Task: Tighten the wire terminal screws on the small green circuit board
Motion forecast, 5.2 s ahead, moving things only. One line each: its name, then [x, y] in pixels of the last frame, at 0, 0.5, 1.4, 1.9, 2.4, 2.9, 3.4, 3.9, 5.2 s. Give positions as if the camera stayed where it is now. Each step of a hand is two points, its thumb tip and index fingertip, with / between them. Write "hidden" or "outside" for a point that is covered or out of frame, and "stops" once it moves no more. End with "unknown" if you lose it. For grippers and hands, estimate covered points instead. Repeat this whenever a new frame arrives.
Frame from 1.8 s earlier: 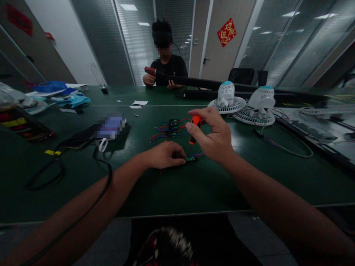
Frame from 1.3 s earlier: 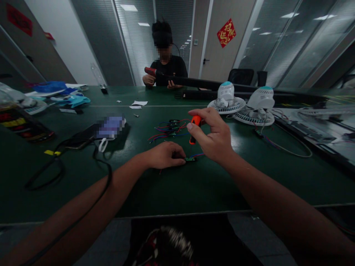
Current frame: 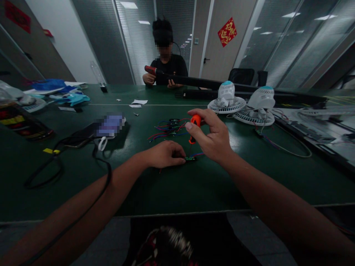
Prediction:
right hand: [189, 126]/[187, 116] [190, 124]/[188, 117] [186, 126]/[187, 117] [191, 123]/[188, 117] [192, 124]/[187, 117] [192, 124]/[190, 109] [187, 128]/[191, 119] [190, 122]/[190, 116] [190, 122]/[191, 116]

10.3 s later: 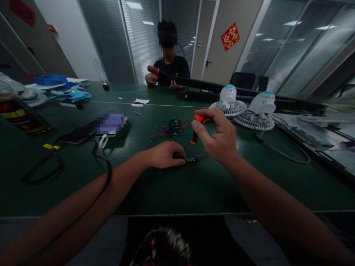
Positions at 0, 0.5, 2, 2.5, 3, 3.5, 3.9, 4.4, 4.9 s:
orange and black screwdriver: [194, 138] [193, 140] [193, 137] [200, 128] [199, 122] [190, 123] [187, 128] [186, 128] [191, 125]
small green circuit board with red and blue wires: [191, 160] [191, 160] [191, 159] [187, 147] [174, 128] [162, 117] [160, 119] [157, 115] [160, 110]
left hand: [185, 164]/[185, 162] [185, 163]/[185, 161] [185, 160]/[186, 160] [182, 148]/[182, 147] [174, 130]/[173, 123] [165, 121]/[163, 113] [163, 125]/[162, 119] [157, 112]/[162, 115] [162, 113]/[164, 110]
right hand: [196, 124]/[195, 115] [191, 127]/[194, 117] [194, 125]/[193, 114] [205, 118]/[212, 106] [201, 121]/[209, 110] [191, 129]/[191, 123] [188, 131]/[185, 128] [187, 132]/[185, 127] [192, 125]/[188, 127]

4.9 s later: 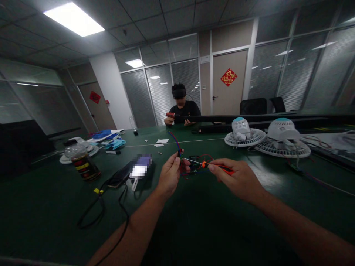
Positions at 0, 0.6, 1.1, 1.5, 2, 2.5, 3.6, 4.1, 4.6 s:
right hand: [210, 166]/[206, 167] [213, 158]/[217, 175] [210, 164]/[217, 180] [210, 165]/[210, 173] [210, 166]/[209, 166] [212, 161]/[209, 167] [210, 165]/[209, 166] [211, 162]/[215, 180] [208, 168]/[209, 177]

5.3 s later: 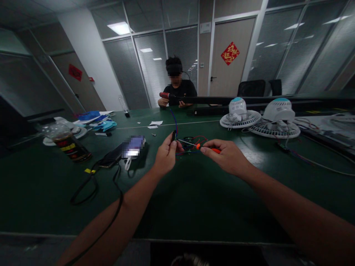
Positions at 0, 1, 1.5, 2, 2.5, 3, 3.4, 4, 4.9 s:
orange and black screwdriver: [202, 148] [202, 151] [201, 151] [202, 153] [202, 152] [202, 153] [203, 154] [203, 156] [218, 141]
small green circuit board with red and blue wires: [174, 136] [176, 137] [176, 137] [178, 138] [178, 138] [178, 138] [181, 140] [182, 142] [188, 147]
left hand: [177, 142]/[178, 132] [177, 144]/[179, 133] [177, 143]/[179, 132] [178, 144]/[180, 134] [178, 144]/[180, 134] [178, 145]/[180, 134] [180, 147]/[182, 136] [181, 149]/[183, 138] [187, 153]/[190, 147]
right hand: [202, 149]/[201, 151] [202, 149]/[204, 164] [201, 152]/[204, 160] [202, 149]/[204, 163] [200, 154]/[201, 153] [200, 153]/[201, 160] [199, 156]/[202, 156] [199, 158]/[200, 159] [202, 144]/[211, 149]

